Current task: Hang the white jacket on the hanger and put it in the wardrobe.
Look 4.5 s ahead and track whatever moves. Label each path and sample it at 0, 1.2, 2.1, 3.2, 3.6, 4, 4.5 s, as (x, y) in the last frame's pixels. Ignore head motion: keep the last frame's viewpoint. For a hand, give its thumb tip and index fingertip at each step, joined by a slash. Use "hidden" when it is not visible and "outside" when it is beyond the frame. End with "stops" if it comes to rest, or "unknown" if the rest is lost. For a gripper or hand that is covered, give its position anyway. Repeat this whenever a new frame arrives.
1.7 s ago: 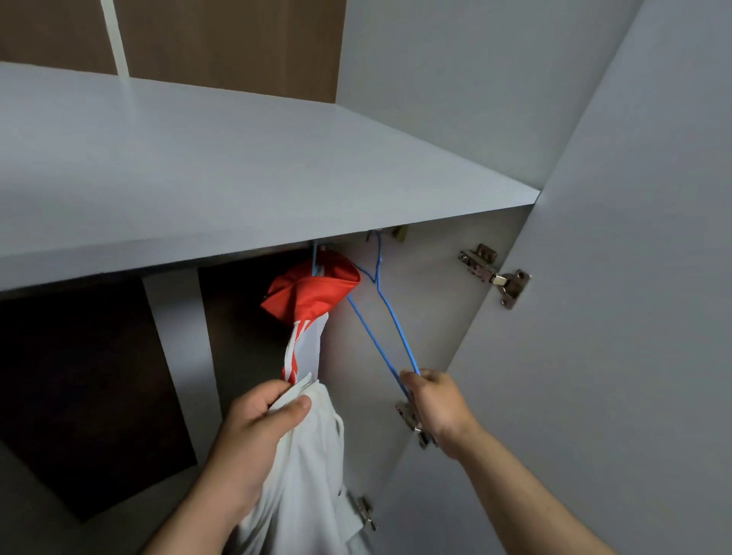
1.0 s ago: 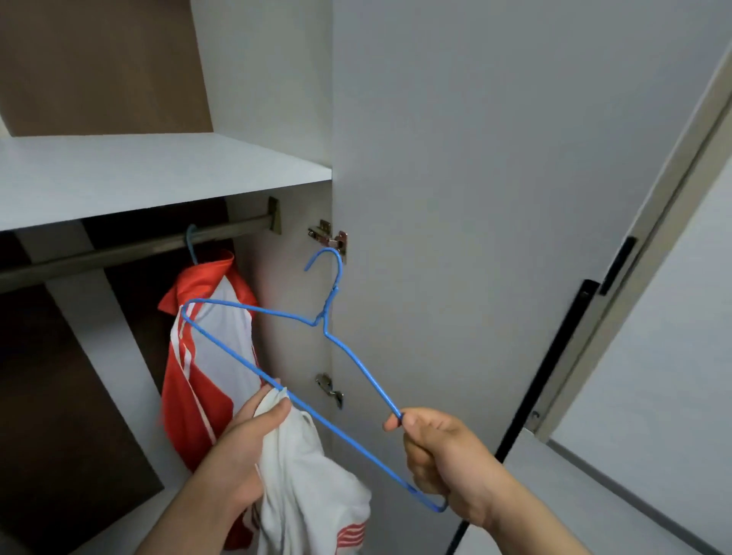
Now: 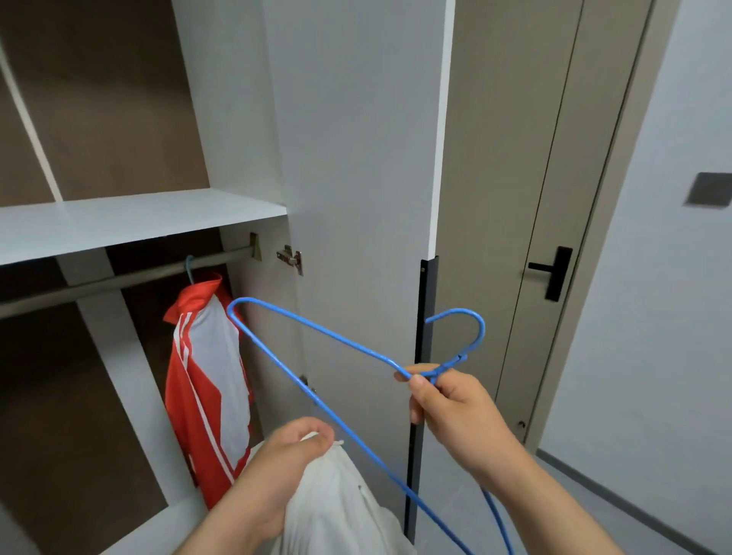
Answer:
blue wire hanger: (395, 366) outside outside (669, 406) (522, 369) (628, 439) (649, 407)
white zip-up jacket: (337, 509) outside outside outside outside outside outside
left hand: (337, 439)/(338, 439) outside (502, 389)/(529, 373) (575, 412)/(576, 450) (462, 390)/(457, 426) (546, 432)/(530, 471) (580, 414)/(560, 442)
right hand: (416, 375)/(406, 402) outside outside outside outside outside outside

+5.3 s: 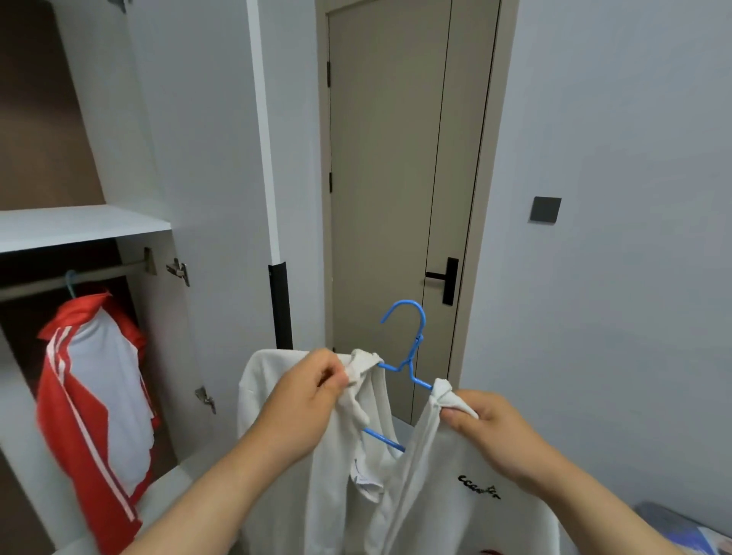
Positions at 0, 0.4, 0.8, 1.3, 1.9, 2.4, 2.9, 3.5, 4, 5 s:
blue wire hanger: (409, 366) (387, 380) (404, 398) (402, 414) (354, 364) (378, 386) (385, 406) (375, 404) (397, 405) (399, 397)
white zip-up jacket: (383, 486) (376, 502) (382, 515) (387, 513) (359, 489) (363, 505) (364, 522) (356, 513) (358, 497) (378, 514)
left hand: (344, 369)/(341, 386) (340, 402)/(310, 409) (344, 420)/(337, 419) (346, 435)/(347, 426) (317, 390)/(307, 384) (327, 399)/(325, 389) (334, 418)/(323, 416) (312, 432)/(318, 432) (274, 373)/(271, 357) (335, 418)/(355, 426)
right hand: (440, 412)/(455, 430) (432, 414)/(435, 429) (432, 402)/(430, 452) (435, 438)/(413, 429) (483, 384)/(465, 369) (438, 398)/(440, 450) (450, 477)/(436, 472) (411, 428)/(412, 407) (426, 434)/(420, 428) (431, 386)/(408, 334)

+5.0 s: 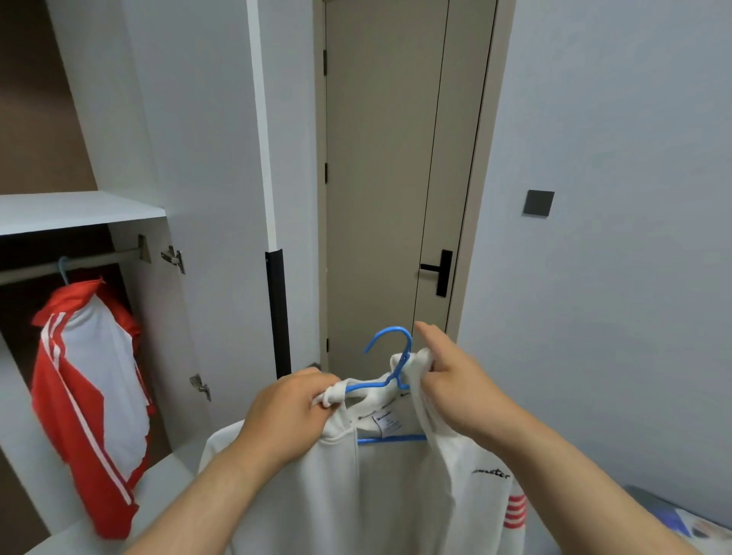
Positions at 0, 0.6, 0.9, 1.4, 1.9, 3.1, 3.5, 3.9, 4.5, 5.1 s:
blue wire hanger: (392, 378) (403, 357) (419, 350) (592, 449) outside hidden hidden hidden hidden hidden
white zip-up jacket: (372, 486) (375, 471) (377, 459) (505, 546) outside outside hidden outside outside outside
left hand: (331, 398)/(350, 405) (341, 374)/(358, 366) (381, 363)/(392, 348) (544, 443)/(539, 424) outside unknown
right hand: (424, 368)/(402, 318) (450, 393)/(455, 374) (456, 374)/(478, 374) (615, 519)/(643, 526) outside unknown

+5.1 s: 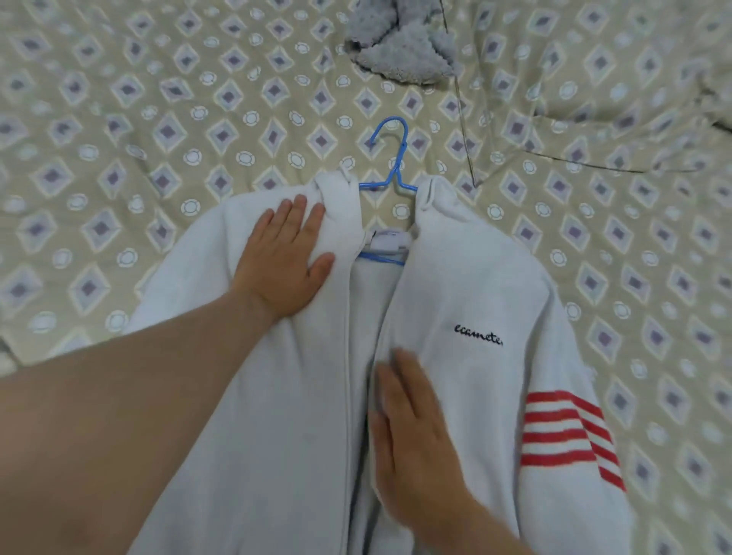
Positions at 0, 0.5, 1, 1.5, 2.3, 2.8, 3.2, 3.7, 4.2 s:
white zip-up jacket: (355, 383) (329, 485) (316, 527) (316, 523) (318, 506) (325, 512) (349, 484) (359, 434) (345, 414)
left hand: (325, 253)/(309, 213) outside/(265, 488) outside outside outside outside (350, 494)/(312, 356) (338, 480)/(305, 368) (333, 462)/(311, 371)
right hand: (380, 405)/(383, 361) outside outside outside (376, 537)/(367, 543) (390, 462)/(384, 445) (383, 452)/(373, 449) (389, 323)/(391, 328) (410, 289)/(409, 290)

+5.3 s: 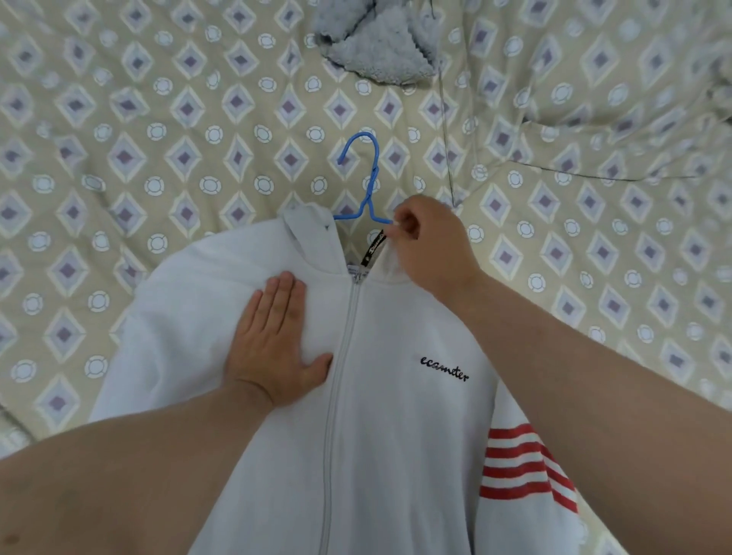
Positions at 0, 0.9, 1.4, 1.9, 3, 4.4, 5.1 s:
blue wire hanger: (366, 208) (366, 208) (366, 208) (325, 281) hidden hidden hidden
white zip-up jacket: (349, 400) (346, 401) (342, 397) (326, 513) hidden hidden hidden
left hand: (325, 352)/(291, 286) (326, 351)/(294, 286) (325, 350)/(295, 283) (305, 396)/(270, 319) unknown
right hand: (394, 225)/(402, 231) (414, 243)/(430, 256) (414, 242)/(433, 254) (435, 337)/(430, 325) unknown

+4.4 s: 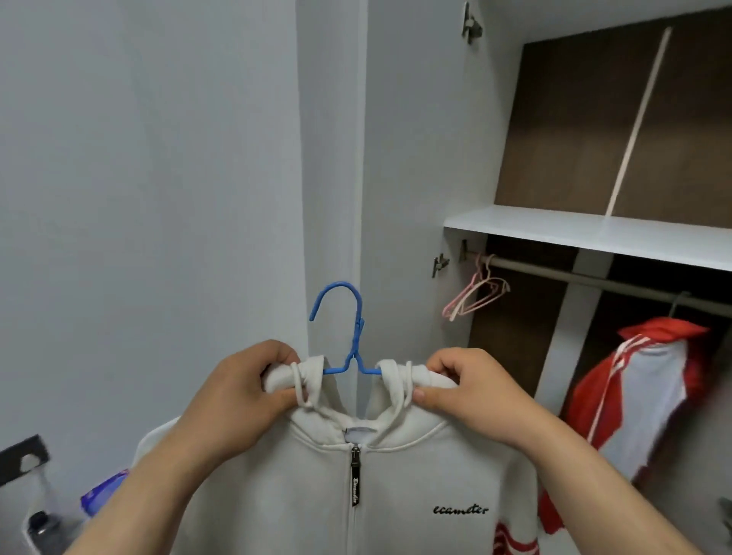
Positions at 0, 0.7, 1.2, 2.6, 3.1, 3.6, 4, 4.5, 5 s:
blue wire hanger: (353, 359) (568, 362) (642, 357) (713, 369) (698, 369) (675, 328) (676, 308) (667, 319) (664, 316)
white zip-up jacket: (349, 486) (543, 435) (621, 416) (667, 407) (666, 412) (632, 387) (632, 373) (631, 385) (627, 382)
red and white jacket on its hanger: (629, 400) (629, 400) (629, 400) hidden hidden (668, 289) stops
left hand: (304, 397)/(302, 375) (521, 371)/(526, 352) (595, 352)/(593, 348) unknown
right hand: (408, 393)/(425, 390) (612, 414)/(648, 430) (686, 407)/(717, 416) outside (723, 420)/outside (687, 366)/(690, 371) (682, 339)/(679, 341) (663, 351)/(664, 356) (660, 393)/(666, 399)

